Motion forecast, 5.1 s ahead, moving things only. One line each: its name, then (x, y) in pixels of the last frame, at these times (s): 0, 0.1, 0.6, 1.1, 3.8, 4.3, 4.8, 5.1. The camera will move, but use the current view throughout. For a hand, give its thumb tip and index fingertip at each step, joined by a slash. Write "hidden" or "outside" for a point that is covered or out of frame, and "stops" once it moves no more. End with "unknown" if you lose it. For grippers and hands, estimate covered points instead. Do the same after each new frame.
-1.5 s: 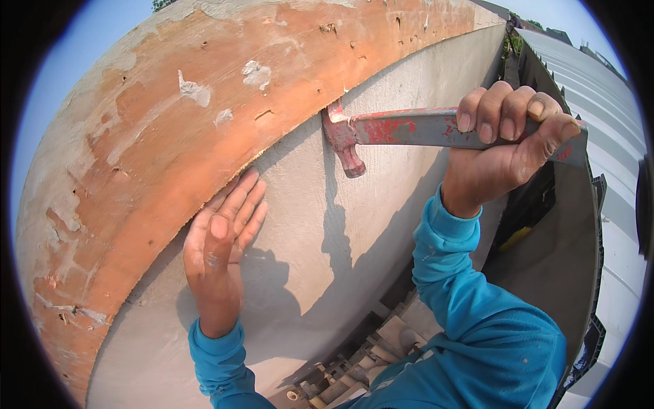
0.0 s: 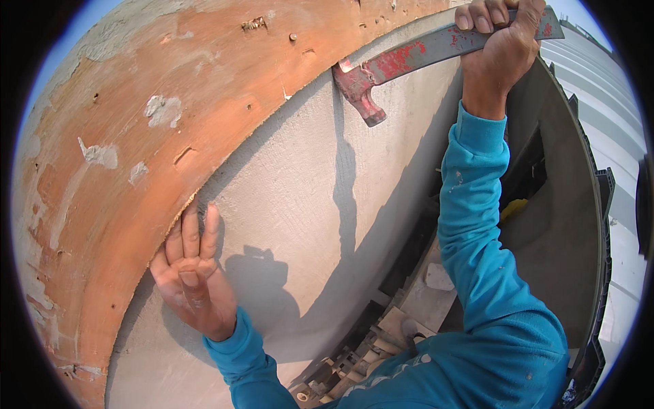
red claw hammer with grey metal handle: (429, 49) (429, 52) (429, 52) (443, 34) hidden (429, 30) (462, 21) (460, 25)
long orange plywood board: (138, 138) (127, 142) (139, 146) (126, 151) hidden (259, 32) stops
left hand: (182, 270)/(149, 216) (176, 273)/(147, 219) (188, 274)/(152, 218) (173, 284)/(141, 233) unknown
right hand: (546, 28)/(516, 23) (556, 51)/(524, 48) (506, 16)/(482, 8) outside/(497, 1) unknown

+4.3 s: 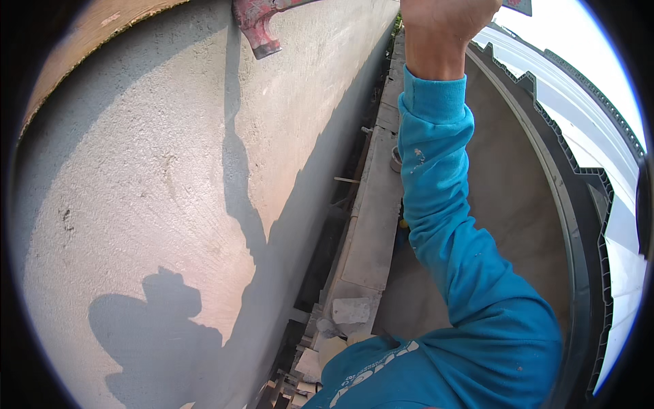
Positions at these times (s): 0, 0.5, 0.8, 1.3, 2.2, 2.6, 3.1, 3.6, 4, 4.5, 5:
red claw hammer with grey metal handle: (291, 4) outside outside outside (392, 6) outside outside outside outside stops
long orange plywood board: (82, 36) (82, 36) (82, 36) (82, 36) (162, 2) (140, 7) (133, 12) (115, 22) (110, 23) (103, 27) (108, 19)
right hand: outside outside outside outside (462, 3)/(443, 2) outside outside (418, 11)/(420, 2) outside outside outside

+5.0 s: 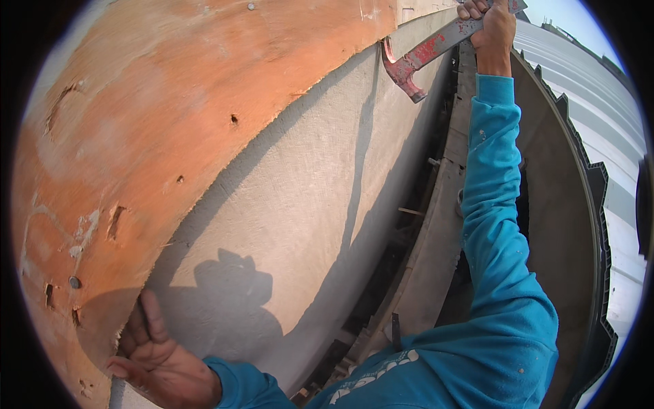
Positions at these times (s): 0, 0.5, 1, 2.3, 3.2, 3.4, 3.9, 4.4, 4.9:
red claw hammer with grey metal handle: (437, 44) (443, 26) (448, 30) (426, 234) (384, 313) (361, 350) (256, 398) (239, 396) (238, 397)
long orange plywood board: (61, 291) (55, 295) (61, 305) hidden hidden hidden hidden hidden hidden
left hand: (105, 359)/(95, 307) (102, 359)/(97, 305) (102, 361)/(92, 307) (50, 295)/(50, 190) (372, 405)/(368, 404) outside outside outside outside
right hand: outside (483, 7)/(485, 3) (532, 9)/(516, 17) (443, 174)/(442, 197) (361, 291)/(377, 298) (333, 330)/(352, 336) (207, 390)/(224, 385) (188, 387)/(204, 382) (187, 387)/(203, 379)

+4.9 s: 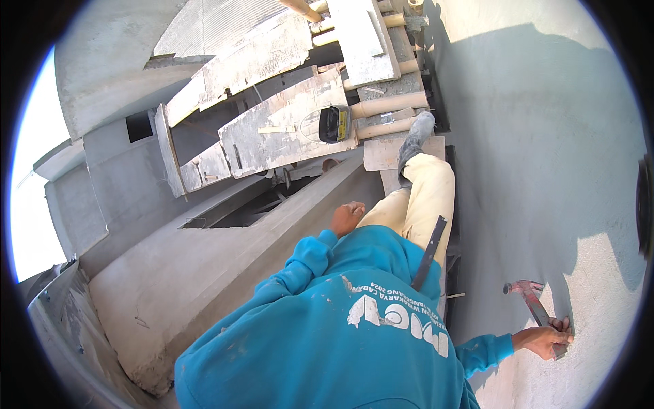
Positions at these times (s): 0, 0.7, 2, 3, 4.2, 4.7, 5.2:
red claw hammer with grey metal handle: (538, 311) (546, 248) (580, 149) (578, 145) (581, 212) (578, 149) (588, 95)
small white block piece: (371, 34) (371, 34) (371, 34) (371, 34) (375, 57) (390, 38) hidden
left hand: (362, 209)/(362, 207) (355, 117)/(354, 119) (274, 101)/(276, 106) outside (373, 71)/(363, 58) (396, 40)/(381, 31) outside
right hand: (574, 337)/(568, 319) (598, 264)/(582, 261) (632, 159)/(611, 163) (630, 163)/(610, 171) (629, 202)/(632, 231) unknown

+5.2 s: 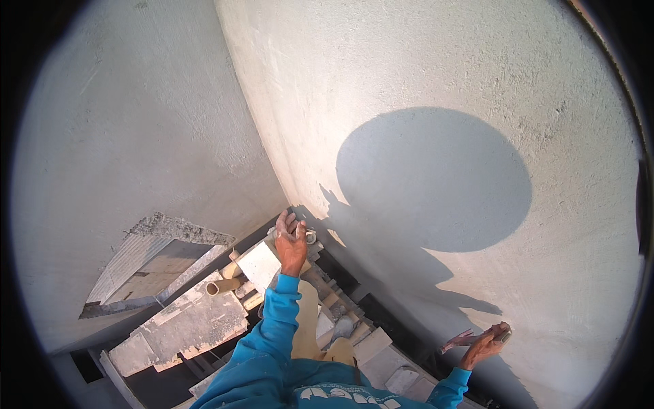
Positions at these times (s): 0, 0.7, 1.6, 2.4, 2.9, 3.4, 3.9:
red claw hammer with grey metal handle: (475, 338) (494, 319) (509, 310) (476, 322) (490, 321) (504, 307) (521, 401)
left hand: (304, 221)/(285, 212) (399, 99)/(344, 28) (367, 102)/(339, 41) (367, 93)/(340, 30) (365, 96)/(334, 37) (359, 90)/(336, 34) (351, 83)/(336, 40)
right hand: (504, 324)/(499, 325) (529, 306)/(522, 309) (506, 309)/(515, 308) (495, 309)/(507, 310) (521, 301)/(518, 307) (518, 302)/(513, 307) outside/(536, 402)

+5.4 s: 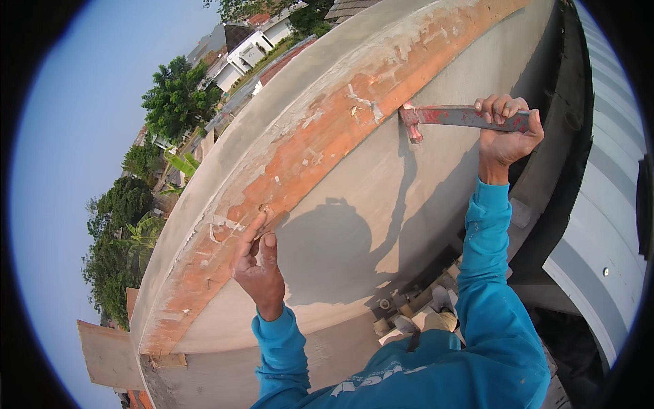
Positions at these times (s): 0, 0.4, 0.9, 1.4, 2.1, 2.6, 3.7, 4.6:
red claw hammer with grey metal handle: (460, 117) (456, 123) (463, 90) (468, 106) (491, 69) (508, 46) (503, 90) (430, 123)
long orange plywood board: (327, 138) (327, 138) (334, 140) (342, 137) (339, 131) (324, 134) (335, 138) (351, 115)
left hand: (265, 233)/(259, 216) (304, 187)/(320, 184) (307, 176)/(323, 173) (307, 176)/(320, 172) (303, 180)/(312, 175) (294, 184)/(312, 180) (302, 180)/(318, 180) (377, 48)/(363, 38)
right hand: (538, 116)/(510, 119) (535, 130)/(508, 132) (538, 75)/(512, 79) (548, 118)/(520, 115) (538, 44)/(523, 50) (557, 41)/(540, 40) (559, 98)/(542, 98) (485, 90)/(458, 107)

